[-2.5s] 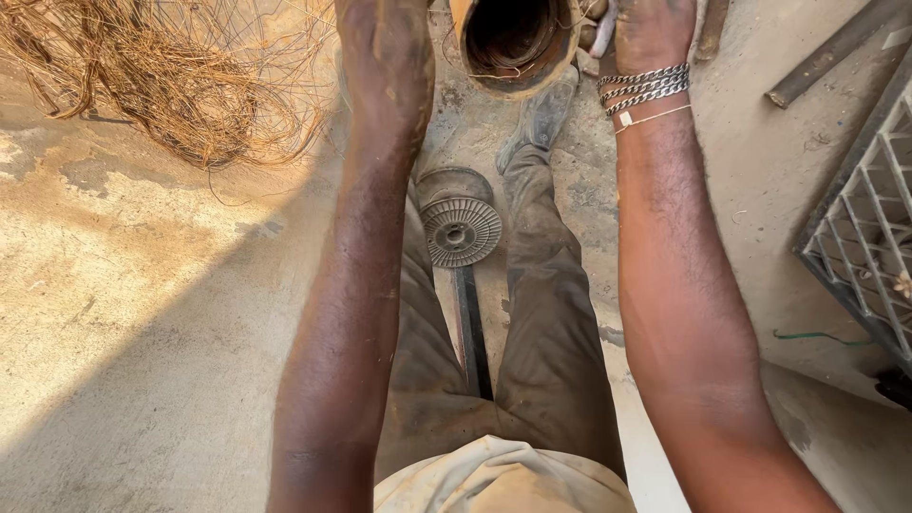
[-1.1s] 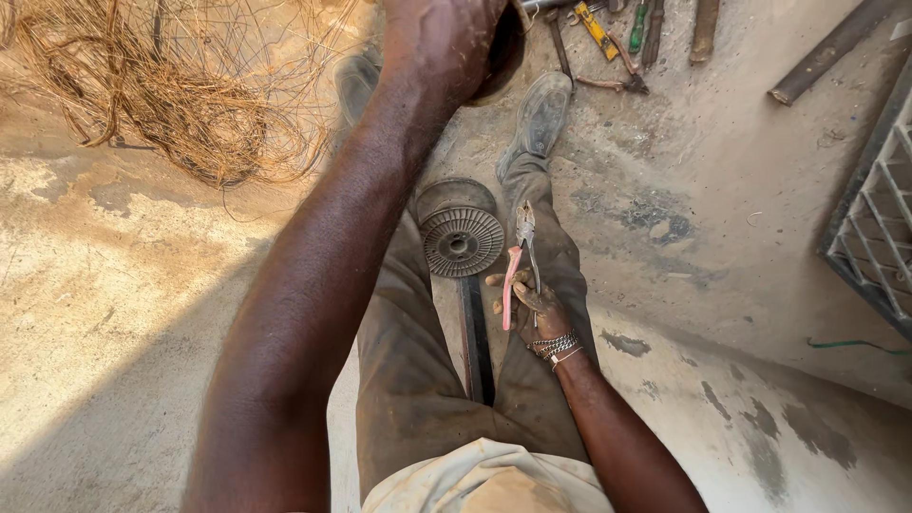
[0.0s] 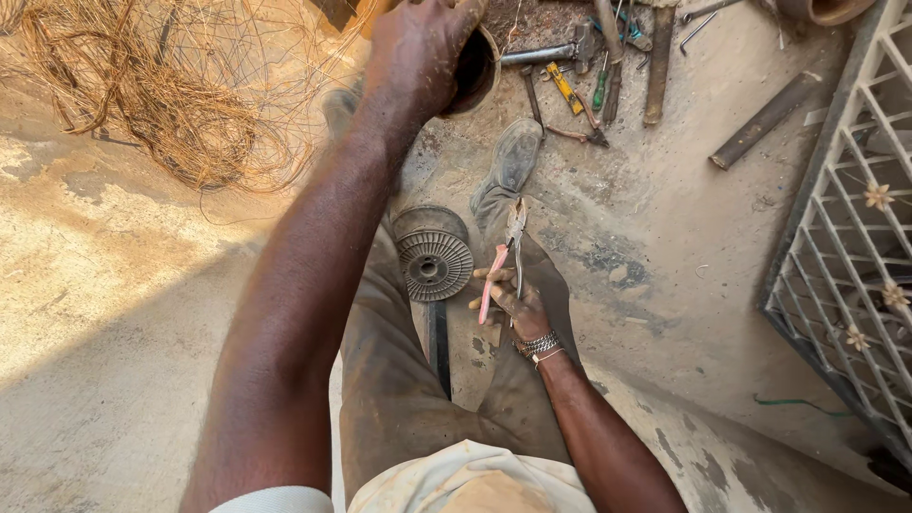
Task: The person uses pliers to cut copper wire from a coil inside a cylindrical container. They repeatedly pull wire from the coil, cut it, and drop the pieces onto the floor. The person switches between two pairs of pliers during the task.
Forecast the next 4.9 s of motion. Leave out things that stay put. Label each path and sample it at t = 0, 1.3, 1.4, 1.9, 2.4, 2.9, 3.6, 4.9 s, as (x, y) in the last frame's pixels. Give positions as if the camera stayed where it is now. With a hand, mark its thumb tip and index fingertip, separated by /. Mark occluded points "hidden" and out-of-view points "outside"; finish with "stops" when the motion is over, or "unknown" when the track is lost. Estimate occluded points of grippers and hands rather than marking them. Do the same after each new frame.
pliers with one pink handle: (510, 248) (516, 236) (495, 338) (502, 203) (472, 184) (458, 180) (477, 160) (452, 121)
tan metal cylinder casing: (463, 60) (422, 83) (423, 77) (418, 82) (408, 62) outside outside (435, 22)
left hand: (451, 66)/(471, 2) (416, 51)/(408, 34) (421, 54)/(410, 35) (422, 45)/(414, 33) (434, 21)/(420, 9) (382, 96)/(383, 85) (300, 37)/outside (429, 4)/(426, 7)
right hand: (499, 291)/(493, 279) (543, 296)/(524, 277) (550, 410)/(524, 383) (517, 264)/(494, 213) (492, 261)/(461, 192) (482, 267)/(446, 204) (502, 211)/(459, 177) (477, 208)/(476, 177)

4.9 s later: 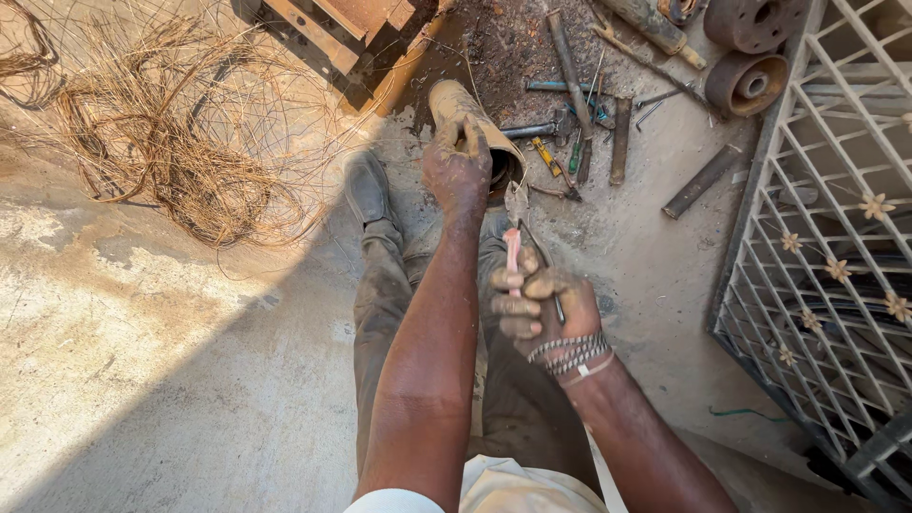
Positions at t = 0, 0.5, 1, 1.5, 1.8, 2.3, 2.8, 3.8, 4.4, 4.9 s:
pliers with one pink handle: (517, 235) outside outside (440, 408) (514, 292) (481, 249) (476, 242) (466, 235) (468, 233) (472, 222)
tan metal cylinder casing: (477, 140) (473, 178) (478, 169) (478, 169) (460, 156) (453, 162) (449, 162) (456, 167) (468, 154) (462, 161)
long copper wire strand: (492, 121) (620, 450) hidden hidden hidden hidden hidden hidden hidden hidden
left hand: (470, 124)/(466, 124) (467, 141)/(459, 131) (257, 505)/(329, 417) (197, 328)/(205, 314) (462, 198)/(442, 152) (453, 118)/(455, 116) (450, 119)/(444, 106) (453, 122)/(447, 107) (473, 127)/(466, 95) (474, 110)/(468, 106)
right hand: (538, 302)/(535, 277) outside/(574, 478) outside (488, 482)/(446, 438) (527, 341)/(504, 308) (467, 247)/(482, 261) (477, 268)/(477, 266) (461, 263)/(484, 252) (465, 271)/(479, 252) (480, 264)/(480, 248)

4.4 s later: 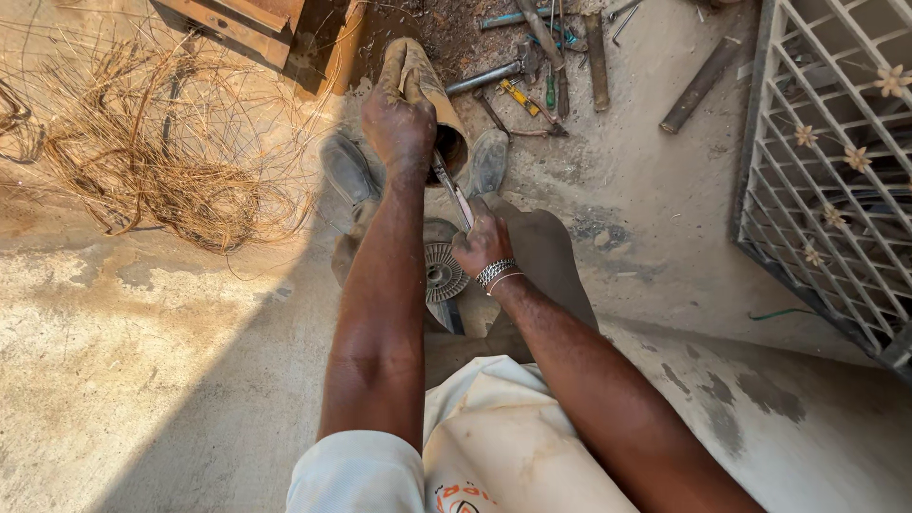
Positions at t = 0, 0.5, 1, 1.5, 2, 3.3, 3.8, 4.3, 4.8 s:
pliers with one pink handle: (455, 194) (451, 180) (452, 187) (460, 195) (463, 185) (461, 192) (460, 182) (467, 186) (489, 169)
tan metal cylinder casing: (428, 111) (428, 121) (431, 112) (424, 103) (429, 95) (449, 102) (447, 95) (455, 113) (452, 75)
left hand: (415, 79)/(397, 47) (412, 61)/(408, 59) (408, 53)/(396, 50) (411, 52)/(408, 56) (415, 56)/(410, 49) (437, 64)/(433, 63) (433, 56)/(431, 57) (445, 36)/(445, 37) (490, 105)/(461, 97)
right hand: (460, 233)/(470, 210) (470, 222)/(466, 205) (465, 231)/(460, 219) (475, 231)/(463, 224) (461, 222)/(475, 216) (466, 228)/(480, 225) (467, 237)/(479, 202) (474, 200)/(486, 190) (509, 195)/(469, 175)

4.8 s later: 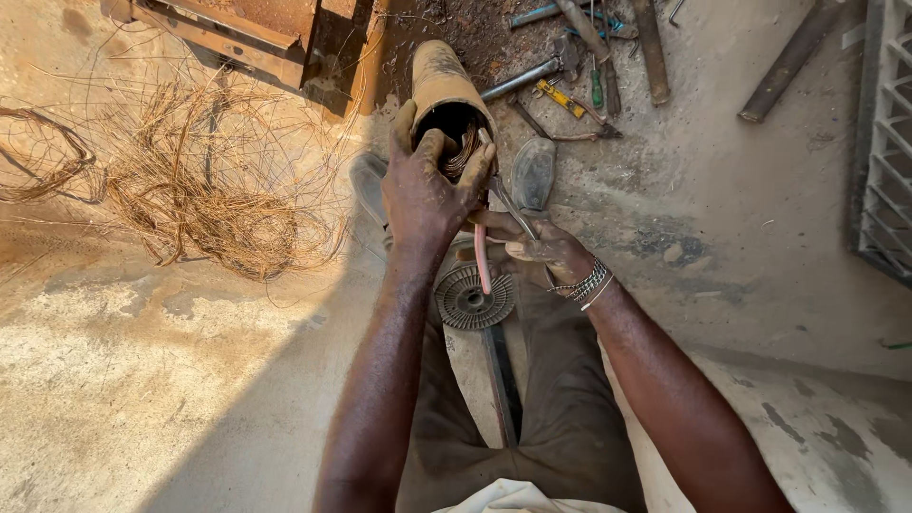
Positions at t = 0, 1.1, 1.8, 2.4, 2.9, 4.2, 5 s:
pliers with one pink handle: (492, 211) (505, 206) (491, 204) (518, 192) (497, 212) (500, 203) (490, 208)
tan metal cylinder casing: (449, 107) (451, 122) (458, 124) (474, 113) (465, 121) (461, 113) (462, 99)
bundle of copper wire: (467, 150) (461, 176) (470, 187) (492, 199) (478, 173) (471, 184) (493, 143)
left hand: (482, 145)/(449, 138) (456, 152)/(407, 89) (452, 96)/(445, 74) (471, 87)/(460, 58) (456, 65)/(439, 53) (452, 74)/(443, 56) (508, 154)/(471, 127)
right hand: (513, 241)/(473, 216) (506, 221)/(496, 238) (489, 242)/(498, 241) (508, 213)/(510, 194) (520, 268)/(478, 231) (495, 238)/(490, 248) (498, 259)/(477, 230)

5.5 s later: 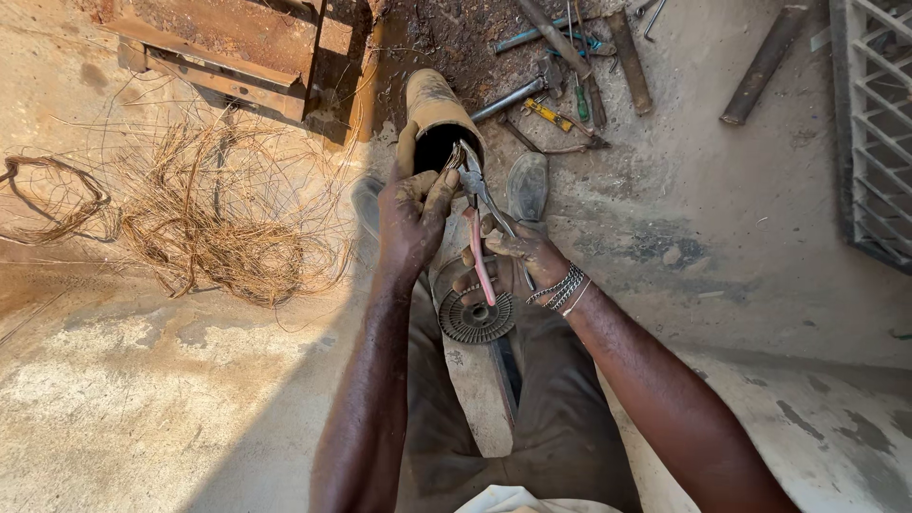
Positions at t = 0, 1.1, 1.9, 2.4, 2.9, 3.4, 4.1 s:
pliers with one pink handle: (479, 214) (497, 213) (481, 202) (490, 222) (476, 219) (545, 252) (534, 212)
bundle of copper wire: (453, 162) (444, 204) (453, 189) (449, 234) (453, 197) (573, 264) (429, 44)
left hand: (453, 175)/(451, 191) (455, 206)/(443, 196) (448, 207)/(455, 224) (460, 241)/(451, 249) (457, 217)/(453, 234) (463, 288)/(469, 269) (445, 49)/(469, 71)
right hand: (492, 239)/(471, 222) (492, 241)/(483, 222) (483, 254)/(479, 236) (495, 256)/(482, 248) (502, 267)/(475, 249) (518, 240)/(522, 235) (547, 266)/(530, 215)

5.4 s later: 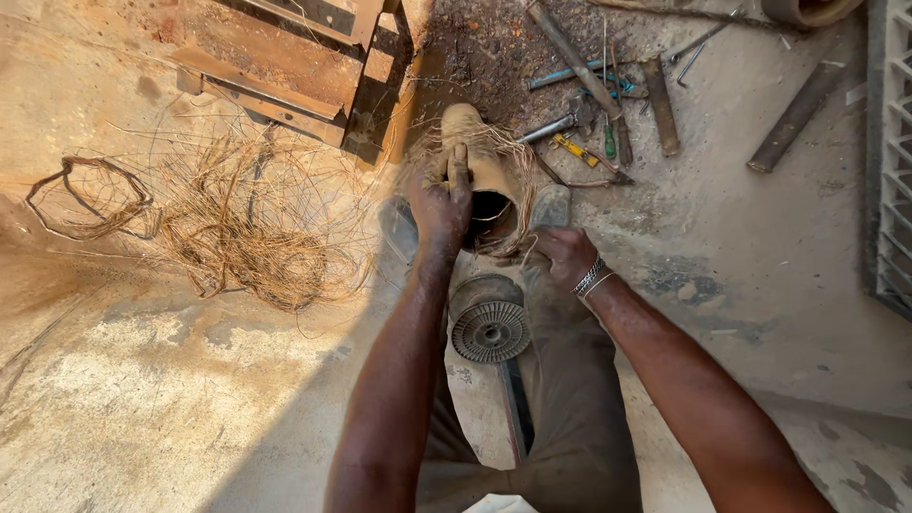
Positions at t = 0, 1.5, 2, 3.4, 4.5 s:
pliers with one pink handle: (533, 239) (499, 238) (479, 255) (516, 210) (537, 189)
tan metal cylinder casing: (477, 177) (440, 164) (478, 164) (465, 148) (497, 154)
bundle of copper wire: (510, 178) (468, 185) (505, 202) (511, 156) (511, 156)
left hand: (460, 144)/(461, 148) (427, 132)/(426, 142) (461, 144)/(457, 149) (468, 136)/(454, 120) (489, 166)/(483, 142)
right hand: (541, 256)/(528, 239) (509, 265)/(517, 265) (487, 286)/(490, 282) (545, 269)/(516, 237) (551, 253)/(551, 202)

